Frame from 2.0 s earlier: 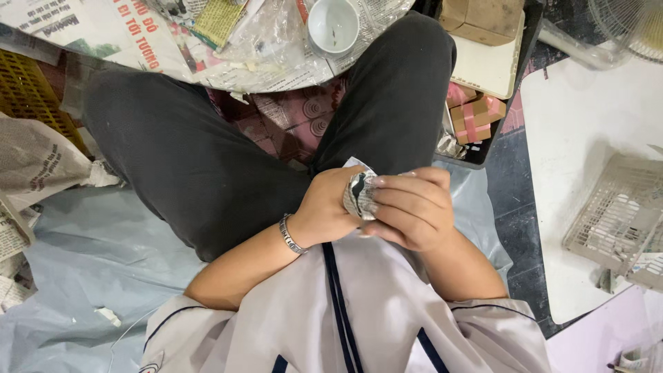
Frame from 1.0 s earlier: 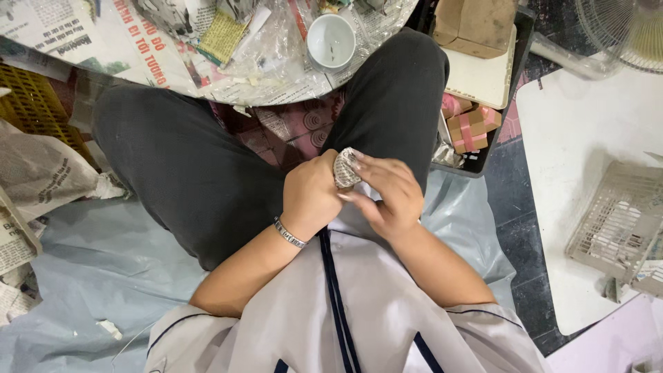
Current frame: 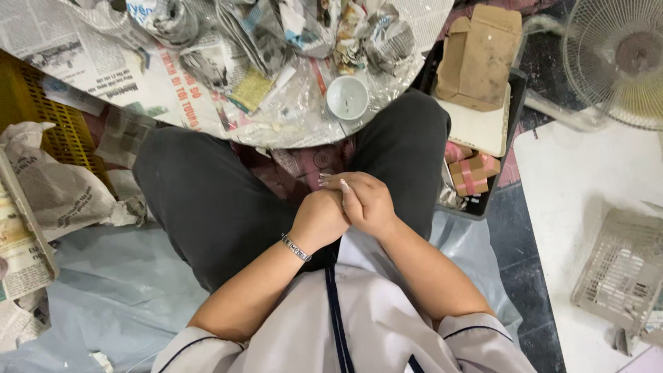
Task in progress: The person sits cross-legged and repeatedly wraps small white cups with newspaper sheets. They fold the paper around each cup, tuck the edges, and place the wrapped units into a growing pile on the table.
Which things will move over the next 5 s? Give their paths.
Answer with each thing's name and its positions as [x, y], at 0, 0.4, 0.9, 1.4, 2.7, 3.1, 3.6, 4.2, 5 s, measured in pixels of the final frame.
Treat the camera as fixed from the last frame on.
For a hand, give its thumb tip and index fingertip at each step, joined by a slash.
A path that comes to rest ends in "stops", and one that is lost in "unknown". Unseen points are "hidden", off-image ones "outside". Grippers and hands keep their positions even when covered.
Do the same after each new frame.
newspaper-wrapped cup with black print: [338, 193] [332, 165] [340, 98] [392, 8] outside outside stops
newspaper piece with red lettering: hidden outside outside outside outside outside outside [314, 85] [325, 95]
left hand: [355, 202]/[348, 207] [341, 176]/[328, 157] [329, 111]/[309, 60] [299, 83]/[289, 55] [256, 52]/[258, 42] [257, 53]/[258, 44] [266, 62]/[271, 56] [316, 116]/[295, 50] [263, 68]/[265, 72]
right hand: [344, 185]/[330, 183] [345, 129]/[334, 137] [367, 43]/[361, 51] outside outside outside [367, 9]/outside [320, 106]/[327, 102] [374, 67]/[383, 63]

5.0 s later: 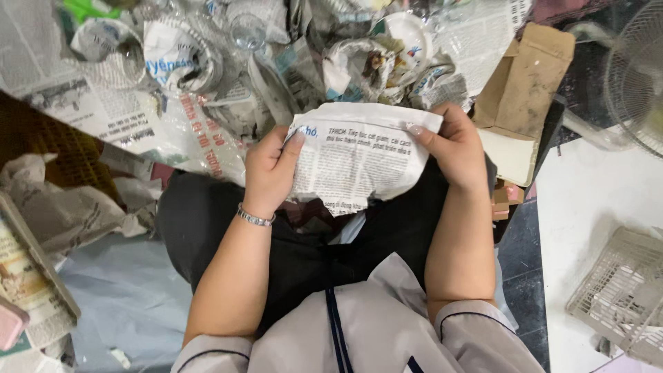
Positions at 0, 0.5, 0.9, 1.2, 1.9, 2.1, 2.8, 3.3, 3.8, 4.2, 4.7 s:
newspaper piece with red lettering: [360, 153] [369, 184] [379, 237] [458, 290] [430, 245] [428, 250] [423, 260] [422, 251] [428, 248] [440, 255] [431, 262]
clear stemmed glass: hidden [464, 14] [528, 75] [478, 260] [424, 275] [430, 274] [418, 280] [420, 277] [422, 264] hidden hidden
left hand: [300, 138]/[300, 136] [326, 148]/[319, 146] [379, 225]/[374, 216] [454, 263]/[446, 239] [458, 239]/[461, 215] [440, 319]/[448, 306] [399, 301]/[397, 299] [410, 293]/[417, 282] [417, 288]/[429, 281] [420, 280]/[432, 271] [429, 289]/[433, 265]
right hand: [418, 132]/[428, 128] [443, 26]/outside [526, 76]/[562, 65] [505, 270]/[516, 235] [433, 290]/[447, 271] [438, 287]/[451, 260] [438, 299]/[445, 280] [437, 307]/[439, 277] [443, 267]/[442, 259] [454, 253]/[458, 245] [432, 275]/[442, 262]

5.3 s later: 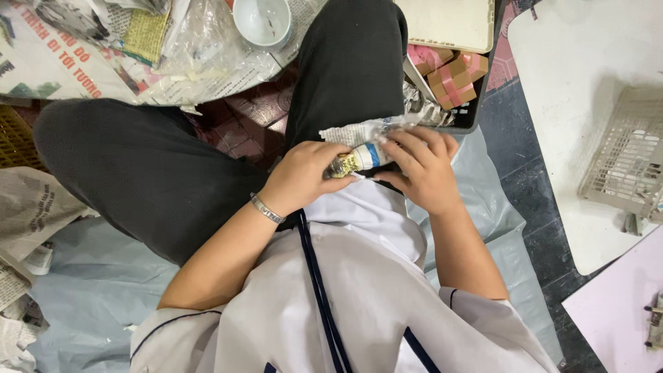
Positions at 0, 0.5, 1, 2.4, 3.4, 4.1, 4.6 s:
newspaper piece with red lettering: [365, 148] [375, 146] [368, 140] [336, 162] [334, 165] [341, 168] [334, 174]
left hand: [353, 182]/[347, 151] [359, 195]/[361, 167] [363, 185]/[368, 162] [336, 196]/[334, 170] [339, 187]/[332, 162] [335, 184]/[332, 160] [335, 186]/[333, 169]
right hand: [377, 176]/[385, 143] [377, 164]/[384, 142] [374, 157]/[379, 136] [356, 201]/[378, 158] [348, 161]/[356, 161] [348, 183]/[341, 168] [320, 160]/[326, 148]

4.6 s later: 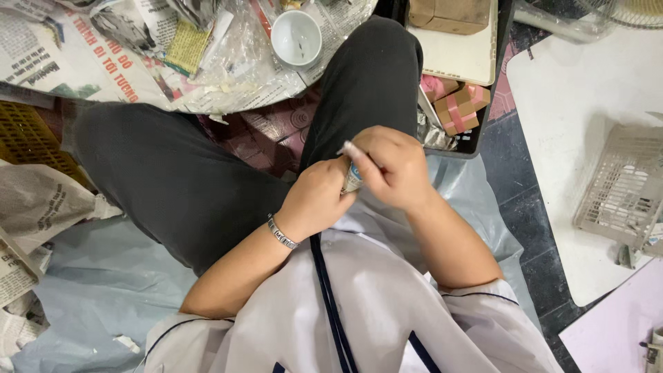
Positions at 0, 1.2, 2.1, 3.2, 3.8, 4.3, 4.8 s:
newspaper piece with red lettering: [353, 175] [267, 116] outside outside stops
newspaper sheet with blue headline: [195, 12] [195, 12] [195, 12] [195, 12] [195, 12] [195, 12] outside
left hand: [352, 188]/[351, 171] [220, 89]/[241, 98] outside outside outside outside outside
right hand: [345, 159]/[350, 148] [270, 122]/[278, 95] outside outside outside outside outside

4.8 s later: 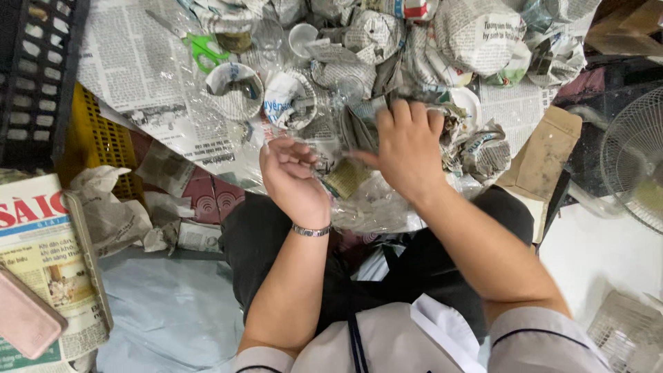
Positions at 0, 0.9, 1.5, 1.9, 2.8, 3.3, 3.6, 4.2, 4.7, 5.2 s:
newspaper sheet with blue headline: [363, 126] [435, 201] [501, 237] [466, 279] [474, 282] [467, 269] [476, 278] [534, 297] [527, 289] [494, 269]
left hand: [266, 151]/[289, 143] [402, 190]/[401, 183] [453, 263]/[465, 246] [531, 336]/[511, 292] [490, 291]/[496, 284] [478, 302]/[481, 293] [461, 354]/[462, 351] [545, 341]/[540, 300] [510, 308]/[518, 297] [487, 313]/[506, 298]
right hand: [357, 151]/[379, 123] [517, 223]/[504, 222] [555, 245]/[551, 264] [520, 290]/[507, 293] [504, 300]/[490, 275] [507, 270]/[497, 261] [543, 258]/[534, 252] [565, 269]/[557, 272] [554, 252]/[542, 249] [533, 231]/[539, 229]

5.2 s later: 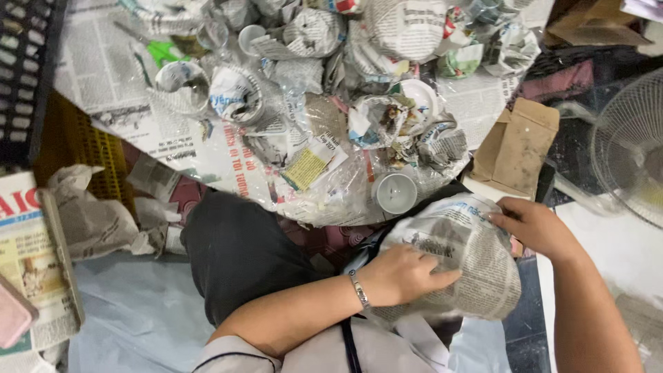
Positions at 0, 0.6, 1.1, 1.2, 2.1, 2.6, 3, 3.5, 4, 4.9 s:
newspaper sheet with blue headline: [456, 259] [439, 261] [442, 269] [437, 269] [450, 263] [430, 249] [427, 252] [431, 249] [431, 263] [447, 261]
white saucer with painted design: [416, 102] [428, 102] [445, 86] [465, 69] [450, 288] [450, 281] [453, 282] [451, 280] [443, 279] [457, 280]
left hand: [435, 296]/[454, 281] [441, 319]/[457, 281] [443, 317]/[460, 280] [441, 316]/[460, 277] [442, 334]/[444, 265] [421, 316]/[442, 270] [424, 308]/[437, 269] [421, 304]/[438, 271] [416, 298]/[430, 271] [419, 299]/[436, 273]
right hand: [492, 219]/[500, 218] [440, 99]/[454, 96] [454, 77]/[468, 78] [477, 65]/[491, 69] [463, 278]/[463, 282] [464, 278]/[462, 275] [470, 307]/[467, 294] [448, 299]/[454, 292] [432, 318]/[448, 296] [437, 285]/[483, 257]

